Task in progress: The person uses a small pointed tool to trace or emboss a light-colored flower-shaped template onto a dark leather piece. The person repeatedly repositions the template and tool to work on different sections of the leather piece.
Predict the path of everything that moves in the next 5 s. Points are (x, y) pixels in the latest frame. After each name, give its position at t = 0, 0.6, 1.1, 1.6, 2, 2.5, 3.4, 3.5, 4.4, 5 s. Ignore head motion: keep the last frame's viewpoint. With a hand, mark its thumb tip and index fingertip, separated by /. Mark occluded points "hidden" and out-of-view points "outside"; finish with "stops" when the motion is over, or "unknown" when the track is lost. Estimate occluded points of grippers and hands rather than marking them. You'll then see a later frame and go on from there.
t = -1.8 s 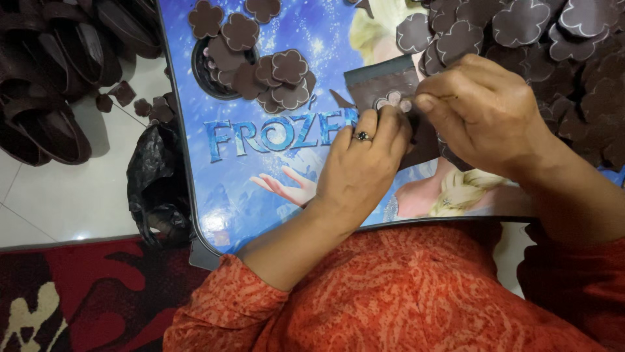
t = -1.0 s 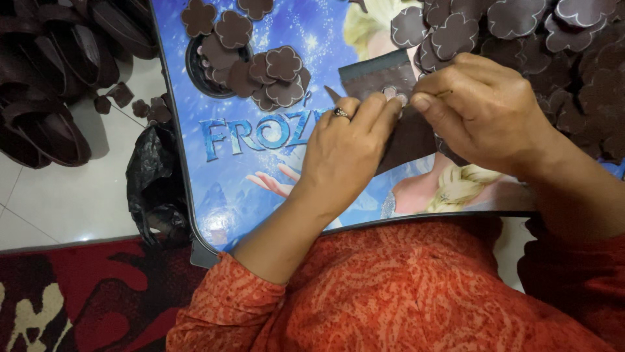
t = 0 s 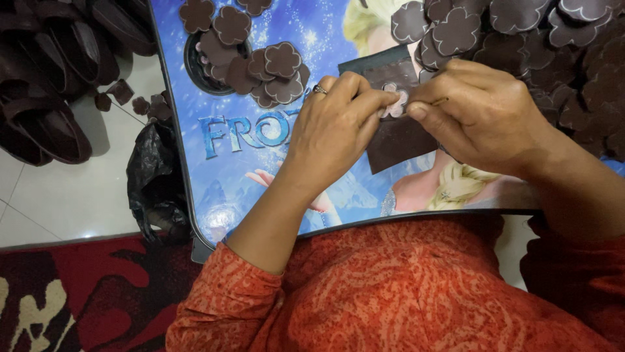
light pink flower template: (394, 100) (365, 123) (343, 139) (317, 162) (308, 172) (266, 198) (254, 156) (255, 155) (209, 126) (243, 139)
thin gold pointed tool: (433, 104) (398, 129) (365, 154) (338, 174) (309, 187) (278, 202) (267, 153) (267, 154) (251, 139) (379, 56)
small dark leather flower piece: (395, 109) (363, 133) (339, 149) (312, 172) (302, 183) (254, 204) (239, 161) (239, 161) (232, 155) (306, 105)
left hand: (381, 112)/(392, 99) (351, 133)/(362, 122) (335, 146)/(344, 137) (307, 169)/(316, 161) (302, 176)/(309, 170) (278, 222)/(270, 198) (253, 184)/(260, 154) (254, 182)/(260, 154) (204, 131)/(203, 127) (231, 143)/(232, 132)
right hand: (410, 108)/(421, 104) (385, 131)/(391, 126) (343, 159)/(349, 154) (319, 177)/(325, 173) (316, 185)/(322, 181) (269, 198)/(271, 197) (258, 147)/(266, 148) (255, 150)/(264, 150) (252, 169)/(248, 137) (356, 79)/(364, 52)

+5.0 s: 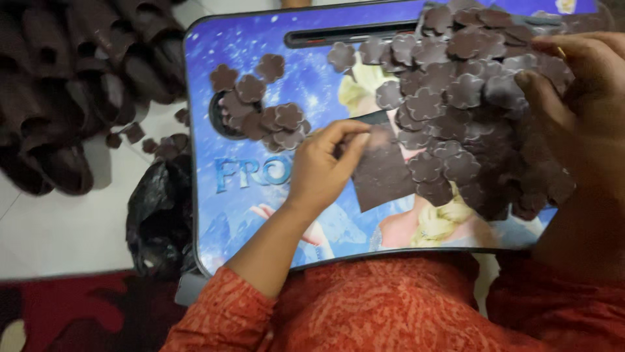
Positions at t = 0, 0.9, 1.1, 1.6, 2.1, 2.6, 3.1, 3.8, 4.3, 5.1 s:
light pink flower template: (377, 136) (406, 130) (406, 120) (397, 131) (374, 150) (373, 151) (377, 149) (372, 150) stops
thin gold pointed tool: (561, 52) (422, 129) (431, 119) (433, 122) (401, 138) (395, 141) (416, 127) (399, 149) stops
small dark leather flower piece: (288, 116) (344, 126) (358, 128) (379, 149) (372, 156) stops
left hand: (365, 139)/(364, 129) (302, 101)/(297, 95) (360, 125)/(357, 115) (363, 164)/(365, 135) (358, 169)/(359, 138) (351, 162)/(359, 138) (366, 158)/(359, 142) (362, 160)/(358, 138) (359, 156)/(358, 137) (354, 150)/(357, 136)
right hand: (522, 76)/(539, 50) (418, 135)/(413, 121) (414, 127)/(413, 110) (413, 129)/(410, 115) (386, 147)/(383, 131) (383, 148)/(382, 132) (404, 138)/(406, 119) (393, 156)/(395, 143) (393, 155)/(390, 140) (392, 154)/(390, 141)

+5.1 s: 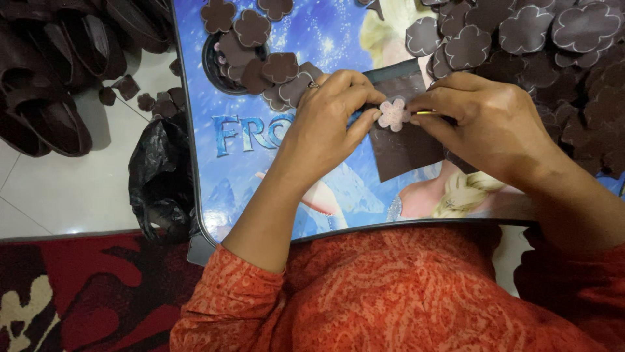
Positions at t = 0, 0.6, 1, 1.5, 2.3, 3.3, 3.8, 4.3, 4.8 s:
thin gold pointed tool: (425, 112) (425, 112) (425, 113) (424, 113) (424, 109) (422, 109) (441, 94) (445, 107) (434, 121)
small dark leather flower piece: (385, 116) (385, 114) (385, 114) (385, 114) (385, 115) (398, 121) (387, 112) stops
left hand: (376, 115)/(379, 99) (386, 122)/(379, 100) (386, 123)/(379, 100) (384, 123)/(379, 101) (384, 124)/(379, 102) (384, 124)/(389, 112) (418, 159)/(398, 114) (392, 151)/(399, 117) (395, 158)/(399, 145)
right hand: (418, 119)/(416, 104) (418, 118)/(416, 103) (420, 118)/(417, 103) (418, 119)/(417, 104) (417, 120)/(418, 102) (414, 118)/(416, 100) (446, 89)/(435, 85) (423, 108)/(420, 105) (410, 123)/(411, 116)

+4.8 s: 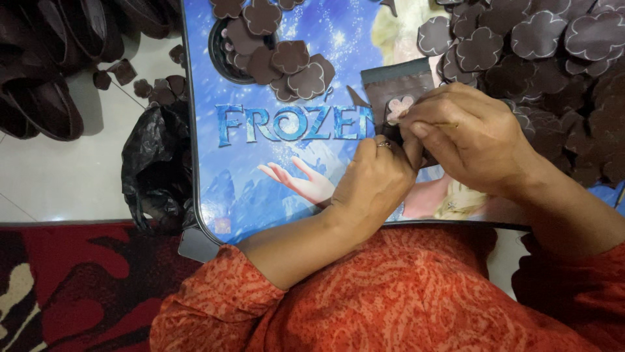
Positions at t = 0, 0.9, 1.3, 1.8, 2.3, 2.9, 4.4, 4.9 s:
thin gold pointed tool: (436, 124) (440, 122) (443, 116) (444, 114) (446, 109) (451, 103) (453, 105) (445, 116)
small dark leather flower piece: (390, 111) (392, 112) (392, 111) (393, 112) (392, 113) (393, 108) (408, 109) (406, 111)
left hand: (393, 160)/(398, 147) (396, 160)/(402, 142) (397, 155)/(403, 124) (398, 154)/(403, 122) (396, 153)/(404, 117) (402, 152)/(406, 122) (407, 142)/(401, 119) (387, 130)/(398, 110)
right hand: (412, 126)/(414, 119) (411, 123)/(417, 117) (418, 115)/(423, 107) (419, 113)/(423, 106) (420, 106)/(422, 102) (427, 99)/(431, 96) (434, 102)/(441, 102) (421, 119)/(430, 116)

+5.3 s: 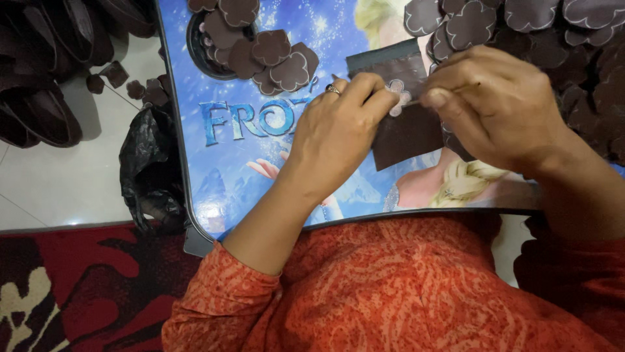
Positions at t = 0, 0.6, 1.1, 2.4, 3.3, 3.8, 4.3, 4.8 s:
light pink flower template: (396, 97) (394, 97) (395, 97) (396, 97) (396, 94) (387, 90) (396, 76) (408, 48)
thin gold pointed tool: (444, 93) (435, 104) (434, 110) (440, 100) (483, 75) (447, 63) (422, 76) (408, 78)
small dark leather flower piece: (398, 104) (393, 106) (394, 105) (395, 106) (393, 102) (389, 100) (389, 100) (388, 92)
left hand: (377, 108)/(389, 99) (377, 106)/(389, 96) (375, 109)/(386, 97) (377, 106)/(388, 96) (381, 103)/(386, 77) (371, 88)/(370, 75) (362, 74)/(364, 56) (384, 113)/(379, 76)
right hand: (426, 95)/(433, 92) (406, 109)/(411, 102) (412, 120)/(422, 109) (415, 105)/(426, 98) (454, 70)/(457, 81) (437, 70)/(435, 61) (404, 98)/(415, 74) (405, 105)/(403, 68)

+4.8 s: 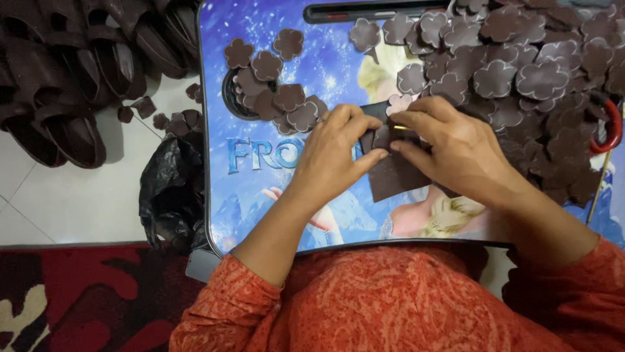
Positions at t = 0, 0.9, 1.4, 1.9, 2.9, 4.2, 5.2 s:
light pink flower template: (400, 104) (400, 104) (394, 108) (392, 119) (388, 141) stops
thin gold pointed tool: (401, 127) (471, 96) (404, 122) (429, 108) (408, 145) (430, 128) (414, 146)
small dark leather flower piece: (385, 138) (473, 99) (556, 62) stops
small dark leather flower piece: (289, 97) (290, 98) (320, 126) (378, 138) (377, 147) (382, 143) (382, 143)
left hand: (381, 155)/(376, 124) (303, 118)/(298, 101) (319, 127)/(316, 114) (371, 141)/(365, 109) (381, 166)/(376, 133) (381, 157)/(378, 133) (381, 158)/(378, 135)
right hand: (399, 149)/(397, 119) (467, 101)/(480, 83) (403, 128)/(401, 108) (424, 108)/(426, 101) (403, 161)/(399, 133) (428, 138)/(430, 117) (419, 145)/(409, 130)

